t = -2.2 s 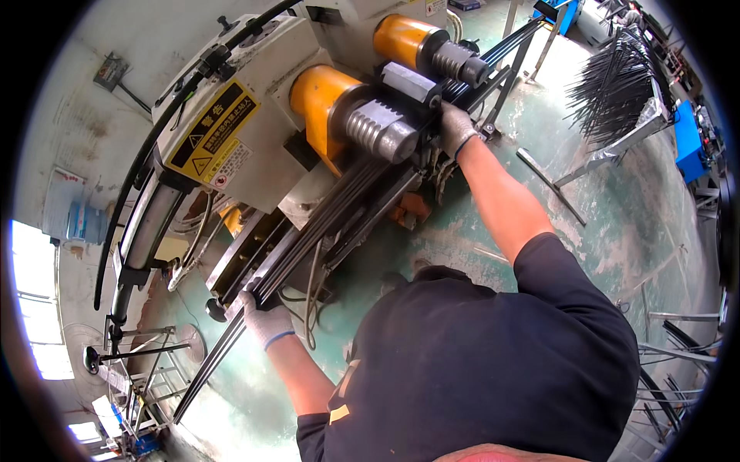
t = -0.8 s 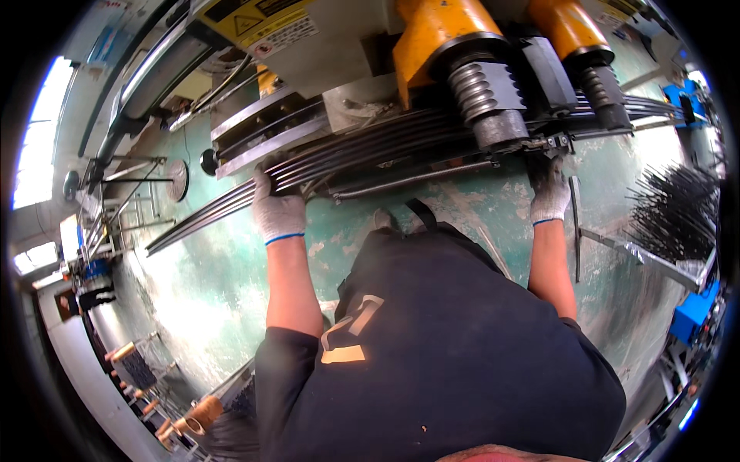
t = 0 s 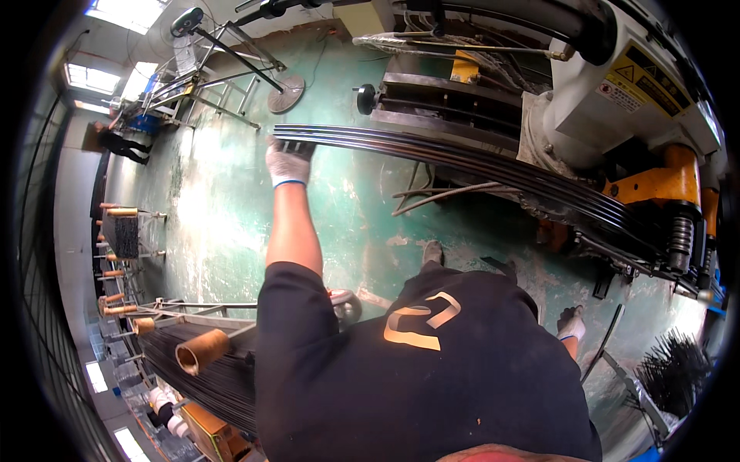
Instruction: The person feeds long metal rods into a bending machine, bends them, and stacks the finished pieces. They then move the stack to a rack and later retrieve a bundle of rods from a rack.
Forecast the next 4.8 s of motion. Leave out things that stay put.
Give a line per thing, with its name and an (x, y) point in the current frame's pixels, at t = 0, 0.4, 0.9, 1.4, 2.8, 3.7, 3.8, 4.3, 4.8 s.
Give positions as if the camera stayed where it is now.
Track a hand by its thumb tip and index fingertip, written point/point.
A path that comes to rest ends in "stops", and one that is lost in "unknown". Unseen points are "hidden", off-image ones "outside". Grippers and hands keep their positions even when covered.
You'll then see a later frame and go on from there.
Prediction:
bundle of black metal rods: (532, 179) (513, 178) (561, 211) (556, 236) (639, 217) (648, 225) (646, 223) stops
left hand: (268, 136)/(286, 126) (272, 121)/(290, 117) (292, 157)/(312, 157) (478, 204)/(489, 207) (524, 151)/(539, 129) unknown
right hand: (580, 324)/(580, 317) (549, 340)/(552, 339) (573, 297)/(566, 301) (597, 282)/(594, 284) (685, 256)/(676, 242) (688, 244)/(682, 234) stops

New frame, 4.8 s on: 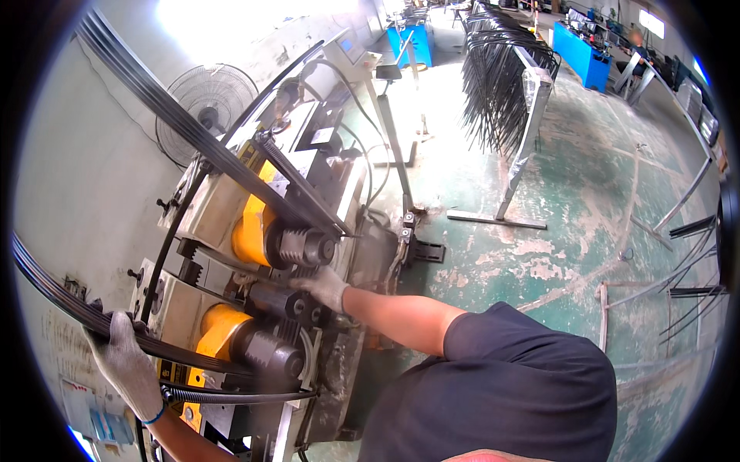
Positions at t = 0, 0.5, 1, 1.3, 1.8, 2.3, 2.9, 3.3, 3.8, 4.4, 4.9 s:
bundle of black metal rods: (303, 321) (310, 325) (310, 318) (311, 326) (310, 326) (305, 332) (520, 195) (545, 77) hidden hidden hidden
left hand: (116, 315)/(104, 306) (108, 309)/(105, 302) (128, 339)/(118, 328) (128, 350)/(113, 338) (125, 364)/(121, 358) (117, 380)/(116, 358) (381, 406)/(385, 394) (506, 256)/(506, 251) (513, 243)/(504, 247) (555, 430)/(548, 432) (585, 447)/(582, 450)
right hand: (293, 282)/(293, 271) (292, 283)/(293, 268) (304, 285)/(305, 285) (305, 289)/(304, 287) (305, 290)/(304, 289) (300, 291)/(298, 287) (515, 158)/(516, 162) (548, 73)/(551, 68) (510, 94)/(510, 85) (488, 396)/(470, 397) outside

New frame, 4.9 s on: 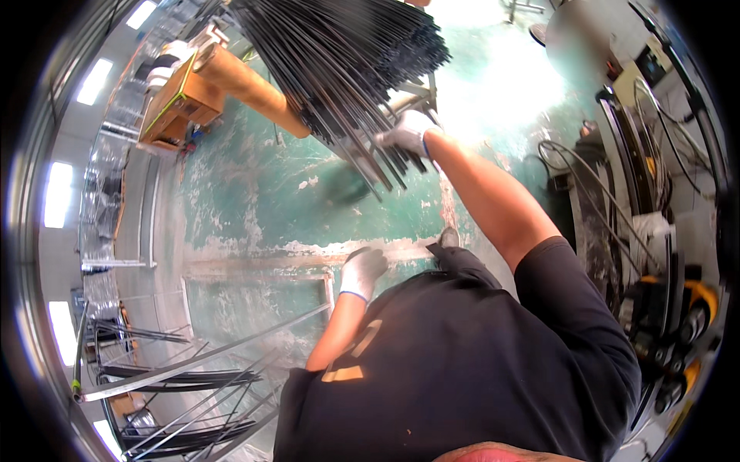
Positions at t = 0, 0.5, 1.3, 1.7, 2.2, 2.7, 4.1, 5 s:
bundle of black metal rods: (341, 81) (368, 70) (449, 146) (583, 293) (642, 336) (663, 312) (660, 305) (650, 291)
left hand: (367, 253)/(367, 247) (330, 210)/(330, 205) (415, 72)/(431, 77) (518, 66)/(528, 72) (672, 225)/(674, 230) (670, 145)/(671, 155) (667, 167)/(668, 172) (667, 174)/(669, 185)
right hand: (379, 142)/(397, 139) (402, 125)/(405, 127) (548, 388)/(564, 389) (575, 437)/(579, 436) (611, 405)/(615, 405) (635, 396)/(638, 393) (645, 378)/(642, 374) (612, 376)/(613, 381)

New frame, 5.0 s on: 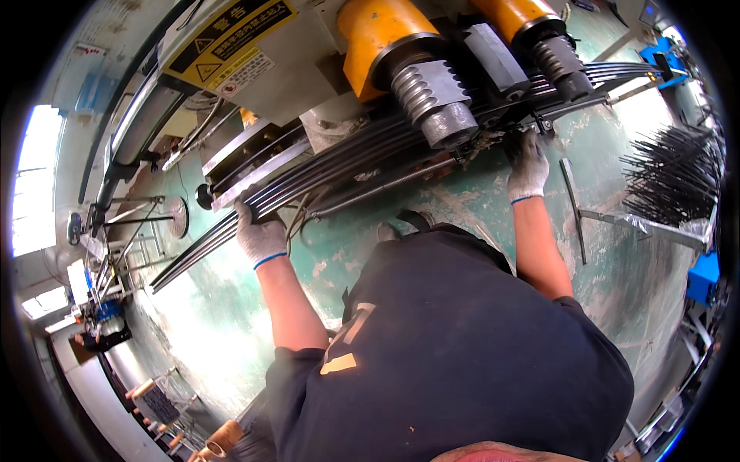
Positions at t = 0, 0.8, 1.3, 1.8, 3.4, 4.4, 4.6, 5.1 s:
bundle of black metal rods: (387, 141) (306, 172) (285, 185) (373, 155) (410, 128) (487, 129) (506, 122) (501, 121)
left hand: (233, 205)/(243, 191) (182, 263)/(192, 241) (150, 276)/(153, 266) (159, 288)/(164, 270) (234, 222)/(240, 195) unknown
right hand: (512, 145)/(516, 131) (498, 196)/(492, 203) (486, 253)/(486, 249) (467, 219)/(465, 228) (528, 112)/(523, 101) (509, 68)/(505, 60) (526, 68)/(521, 61) (510, 80)/(510, 60)

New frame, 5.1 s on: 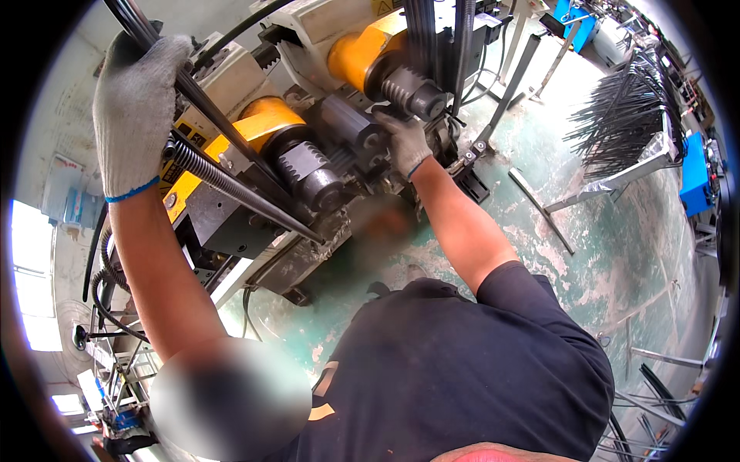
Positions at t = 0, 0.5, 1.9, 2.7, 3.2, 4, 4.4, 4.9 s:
bundle of black metal rods: (358, 167) (356, 168) (358, 159) (366, 164) (498, 198) (671, 142) hidden hidden
left hand: (176, 38)/(168, 47) (178, 40)/(169, 49) (139, 88)/(149, 91) (134, 101)/(135, 110) (174, 320)/(170, 263) (592, 220)/(580, 213) (564, 263)/(555, 260) (481, 438)/(475, 435)
right hand: (383, 126)/(375, 110) (384, 124)/(375, 112) (375, 130)/(370, 125) (370, 132)/(369, 127) (473, 180)/(469, 177) (671, 139)/(673, 135) (612, 173)/(613, 168) (458, 380)/(442, 370)

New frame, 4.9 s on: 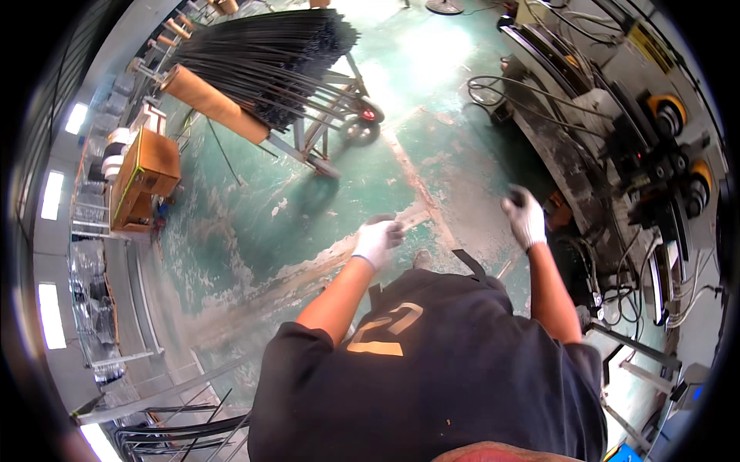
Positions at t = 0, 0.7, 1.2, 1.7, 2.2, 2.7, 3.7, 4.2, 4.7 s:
bundle of black metal rods: hidden (263, 79) (286, 51) (359, 79) (546, 117) (617, 111) (630, 127) (628, 124) (618, 133)
left hand: (393, 223)/(394, 218) (301, 191)/(301, 186) (282, 96)/(289, 92) (324, 52)/(330, 52) (482, 14)/(484, 17) outside (579, 40)/(587, 50) (582, 48)/(589, 57) (573, 41)/(579, 47)
right hand: (506, 201)/(514, 189) (307, 110)/(307, 111) (353, 77)/(370, 83) (579, 221)/(582, 215) (628, 283)/(628, 272) (666, 230)/(663, 229) (665, 205)/(662, 206) (666, 198)/(664, 198) (619, 235)/(623, 233)

